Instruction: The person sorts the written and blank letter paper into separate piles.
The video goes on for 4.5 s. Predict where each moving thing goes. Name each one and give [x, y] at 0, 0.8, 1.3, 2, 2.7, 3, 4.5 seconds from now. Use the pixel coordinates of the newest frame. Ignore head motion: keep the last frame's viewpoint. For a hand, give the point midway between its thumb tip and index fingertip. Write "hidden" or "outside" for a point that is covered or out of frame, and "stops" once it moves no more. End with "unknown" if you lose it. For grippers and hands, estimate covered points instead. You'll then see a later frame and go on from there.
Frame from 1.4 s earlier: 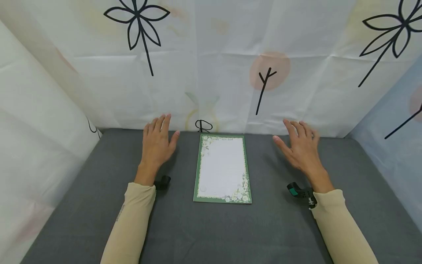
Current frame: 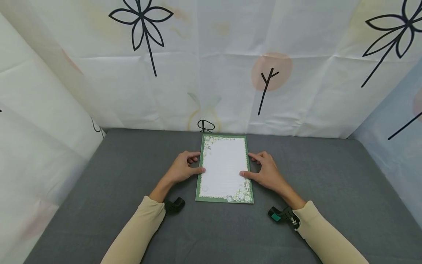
green-bordered letter paper: [224, 167] [225, 167] [226, 167] [226, 165] [226, 160] [226, 157] [176, 159]
left hand: [201, 162] [202, 163] [203, 163] [202, 162] [200, 154] [199, 150] [151, 150]
right hand: [245, 164] [246, 164] [247, 163] [249, 162] [250, 160] [251, 158] [199, 154]

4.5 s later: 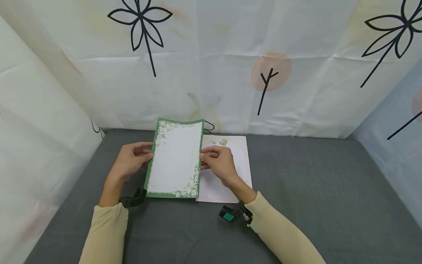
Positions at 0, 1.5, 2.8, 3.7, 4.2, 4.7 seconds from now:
green-bordered letter paper: [176, 159] [165, 165] stops
left hand: [150, 150] [142, 156] [161, 152] [196, 159] [204, 153] [202, 158]
right hand: [199, 154] [186, 161] [201, 158] [244, 158] [252, 155] [249, 160]

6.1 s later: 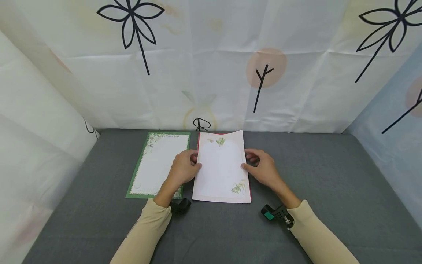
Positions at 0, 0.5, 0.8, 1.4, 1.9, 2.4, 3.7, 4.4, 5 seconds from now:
white floral letter paper: [221, 166] [224, 167] [229, 165] [246, 162] [269, 158] [280, 160] [282, 167] stops
left hand: [199, 159] [201, 159] [205, 158] [219, 156] [243, 150] [254, 152] [256, 166] [254, 159] [228, 156]
right hand: [244, 159] [246, 156] [251, 154] [270, 149] [293, 145] [303, 148] [306, 158] [301, 154] [284, 153]

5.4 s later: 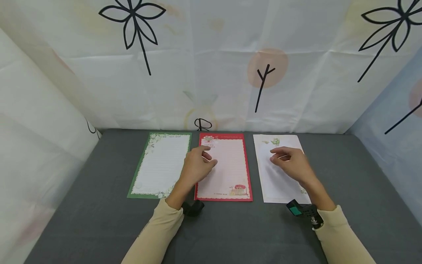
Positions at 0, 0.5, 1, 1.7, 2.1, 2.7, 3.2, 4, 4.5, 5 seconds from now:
red-bordered letter paper: [223, 166] [223, 166] [223, 166] [222, 166] [222, 166] [223, 166] [221, 167] [199, 158] [180, 158] [166, 161]
left hand: [213, 155] [203, 152] [200, 157] [201, 160] [201, 160] [201, 159] [199, 158] [173, 149] [154, 150] [140, 154]
right hand: [272, 156] [251, 156] [244, 158] [242, 160] [243, 161] [243, 159] [243, 156] [224, 150] [204, 149] [188, 151]

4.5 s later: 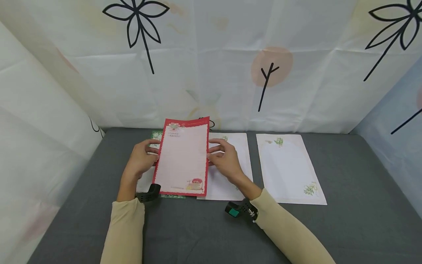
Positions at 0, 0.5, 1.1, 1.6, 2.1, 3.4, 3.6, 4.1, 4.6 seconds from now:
red-bordered letter paper: [183, 157] [169, 160] [165, 164] stops
left hand: [157, 149] [143, 152] [139, 156] [140, 157] [141, 157] [184, 151] [191, 152] [201, 157] [203, 160]
right hand: [206, 148] [191, 151] [187, 155] [187, 156] [186, 156] [226, 154] [237, 155] [250, 157] [249, 160]

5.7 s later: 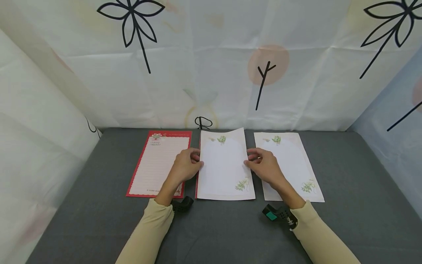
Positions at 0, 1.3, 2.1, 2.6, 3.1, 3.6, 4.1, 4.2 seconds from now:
white floral letter paper: [224, 164] [230, 157] [255, 151] [271, 154] [284, 161] [286, 165] stops
left hand: [201, 158] [204, 152] [228, 145] [246, 147] [258, 151] [259, 164] stops
right hand: [246, 157] [255, 152] [280, 146] [296, 148] [308, 154] [312, 158] stops

